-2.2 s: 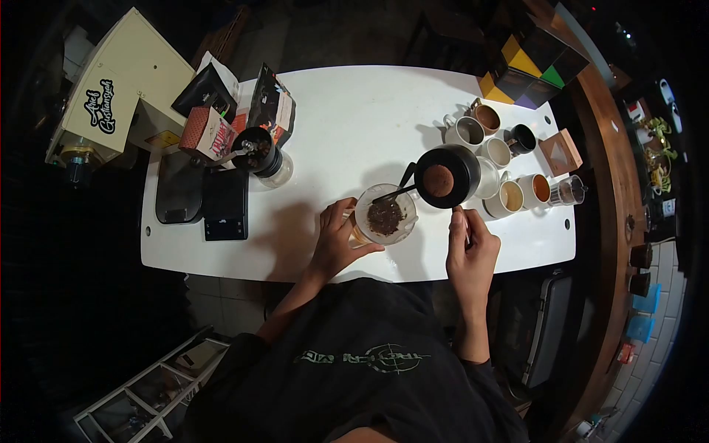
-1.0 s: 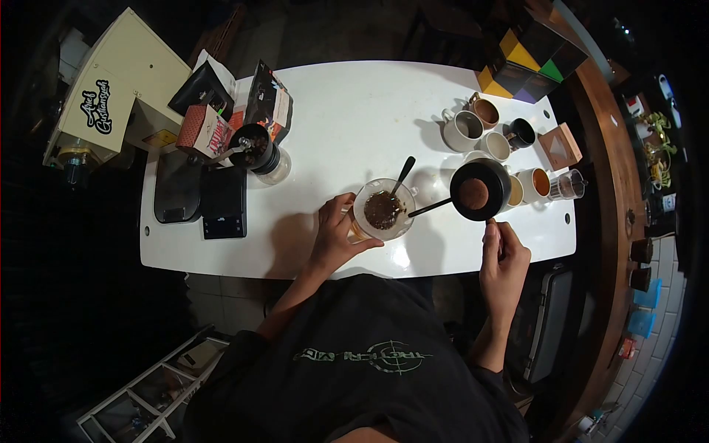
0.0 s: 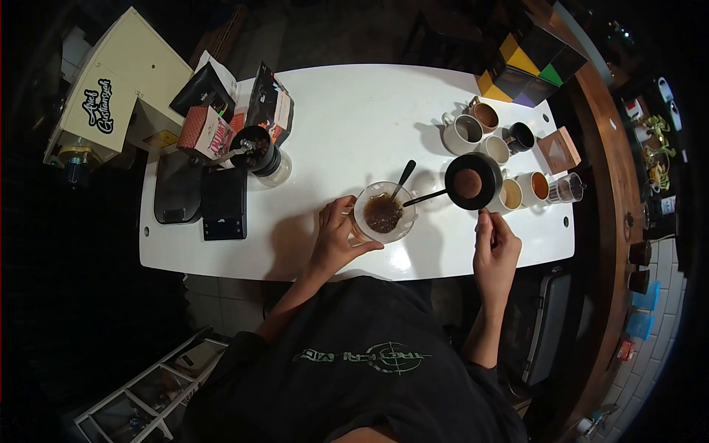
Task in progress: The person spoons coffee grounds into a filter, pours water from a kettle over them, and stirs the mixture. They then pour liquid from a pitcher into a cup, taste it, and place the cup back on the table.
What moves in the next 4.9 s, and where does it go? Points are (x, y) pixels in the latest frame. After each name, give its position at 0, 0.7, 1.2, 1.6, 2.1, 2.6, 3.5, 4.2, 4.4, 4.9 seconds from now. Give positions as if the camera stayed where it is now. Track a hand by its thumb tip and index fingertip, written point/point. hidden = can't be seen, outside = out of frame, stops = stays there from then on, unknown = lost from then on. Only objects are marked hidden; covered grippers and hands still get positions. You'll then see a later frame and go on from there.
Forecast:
black gooseneck kettle with wooden handle: (472, 182) (462, 187) (466, 187) (472, 200) (472, 224) (462, 220) (469, 216) stops
metal spoon: (403, 177) (403, 177) (403, 177) (403, 177) (403, 177) (403, 177) (403, 177) (403, 177) (404, 179) (409, 194)
right hand: (483, 215)/(477, 222) (474, 222)/(473, 226) (479, 216)/(470, 232) (488, 226)/(476, 243) (480, 247)/(469, 259) (471, 241)/(462, 254) (486, 244)/(488, 247) (419, 186)/(421, 172) (410, 185)/(412, 172) (412, 198)/(422, 189)

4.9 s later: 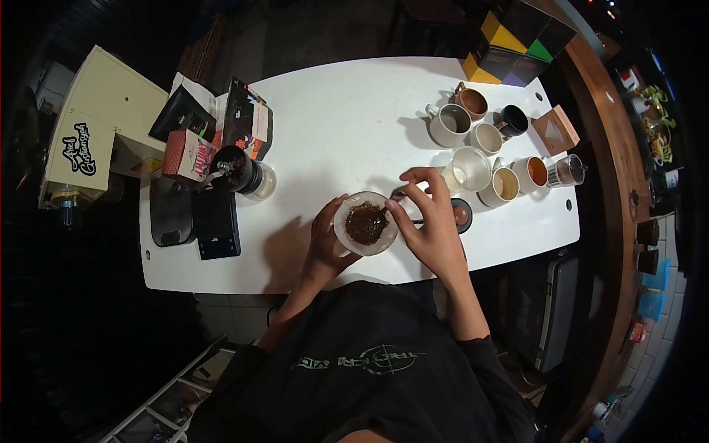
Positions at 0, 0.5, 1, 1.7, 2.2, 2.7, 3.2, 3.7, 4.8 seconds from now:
metal spoon: (390, 202) (392, 224) (397, 223) (391, 230) (390, 225) (405, 223) stops
left hand: (369, 249)/(350, 205) (363, 249)/(350, 208) (363, 248)/(354, 212) (367, 250)/(356, 209) (364, 249)/(354, 211) (365, 250)/(354, 210) (364, 252)/(348, 212) (307, 251)/(299, 256) (425, 311)/(421, 306)
right hand: (391, 207)/(401, 197) (395, 231)/(403, 222) (410, 220)/(412, 220) (406, 238)/(409, 230) (400, 228)/(407, 219) (482, 235)/(492, 236) (469, 244)/(475, 254) (461, 242)/(465, 255) (506, 229)/(503, 234)

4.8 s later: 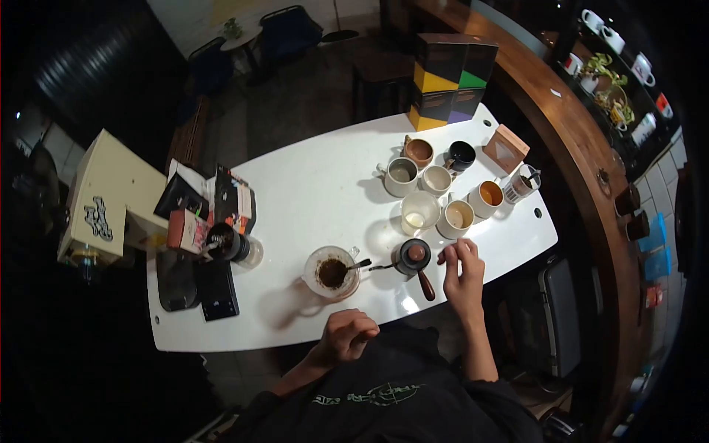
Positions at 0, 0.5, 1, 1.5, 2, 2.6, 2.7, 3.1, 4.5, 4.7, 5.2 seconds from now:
left hand: (380, 331)/(375, 326) (437, 377)/(436, 372) outside outside outside outside outside (395, 383)/(387, 385) (310, 332)/(309, 328) (299, 321)/(301, 322) (300, 319)/(306, 319)
right hand: (447, 251)/(446, 256) (472, 356)/(470, 354) outside outside outside outside (464, 442)/(469, 439) (440, 374)/(443, 371) (386, 290)/(394, 294) (380, 285)/(387, 289) (392, 283)/(383, 289)

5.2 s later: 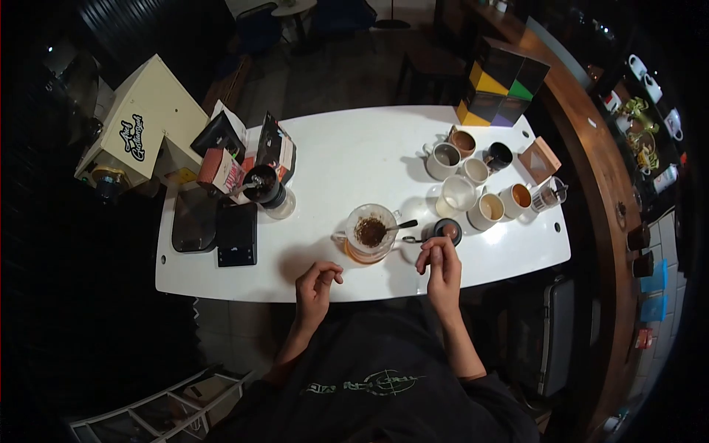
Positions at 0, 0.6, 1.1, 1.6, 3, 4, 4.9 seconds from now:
black gooseneck kettle with wooden handle: (444, 233) (444, 233) (444, 233) (444, 233) (444, 233) (442, 236) (471, 212)
metal spoon: (402, 226) (402, 226) (402, 226) (402, 226) (384, 234) (397, 224) (397, 224)
left hand: (334, 269)/(340, 271) (359, 332)/(374, 291) (329, 285)/(338, 283) (368, 269)/(324, 231) (377, 263)/(355, 238) stops
right hand: (435, 245)/(425, 250) (422, 277)/(425, 270) (415, 277)/(422, 276) (421, 243)/(436, 215) (395, 241)/(389, 232) (450, 255)/(448, 260) (478, 235)/(473, 258)

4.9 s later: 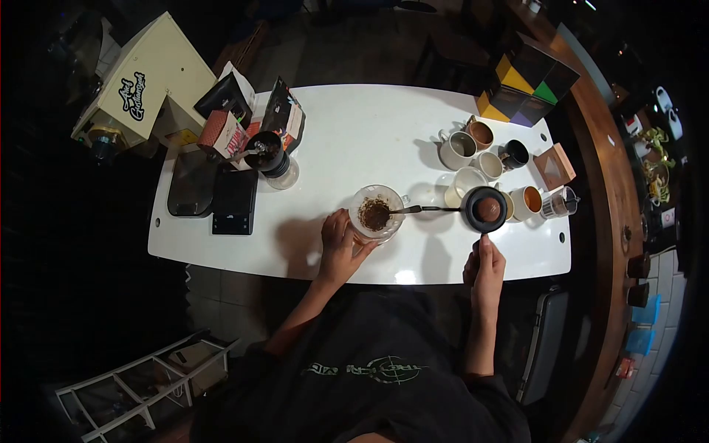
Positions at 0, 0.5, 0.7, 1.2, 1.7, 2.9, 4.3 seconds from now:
black gooseneck kettle with wooden handle: (484, 209) (459, 175) (452, 169) (439, 156) (428, 151) (428, 172) (441, 155)
right hand: (488, 235)/(479, 258) (470, 201)/(466, 226) (464, 199)/(459, 221) (450, 186)/(449, 205) (443, 182)/(443, 199) (450, 200)/(460, 218) (462, 183)/(467, 196)

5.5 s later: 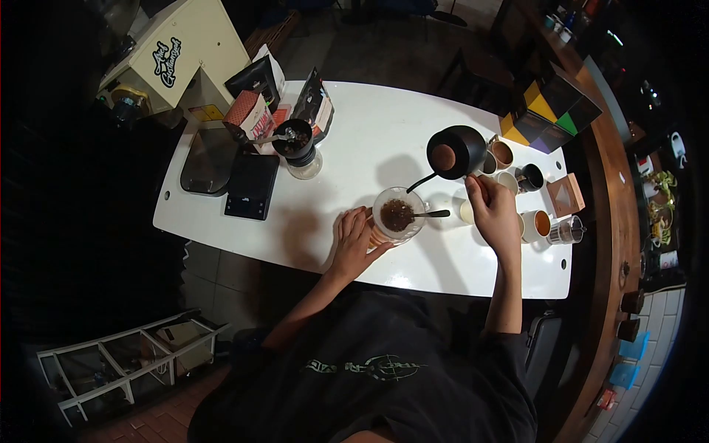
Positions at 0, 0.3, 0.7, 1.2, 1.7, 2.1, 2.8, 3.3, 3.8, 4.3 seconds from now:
black gooseneck kettle with wooden handle: (455, 152) (459, 159) (493, 172) (518, 224) (490, 256) (470, 254) (470, 247) stops
left hand: (391, 243)/(375, 216) (388, 245)/(372, 214) (377, 252)/(364, 219) (387, 251)/(364, 209) (392, 246)/(380, 208) (394, 249)/(376, 212) (419, 298)/(414, 293) (455, 311)/(449, 309) (442, 310)/(438, 310) (438, 311)/(434, 311)
right hand: (470, 178)/(471, 187) (473, 185)/(471, 206) (505, 200)/(496, 222) (524, 251)/(512, 268) (492, 277)/(483, 293) (473, 270)/(465, 285) (473, 264)/(459, 280) (513, 189)/(521, 173) (501, 201)/(507, 170) (513, 191)/(521, 168)

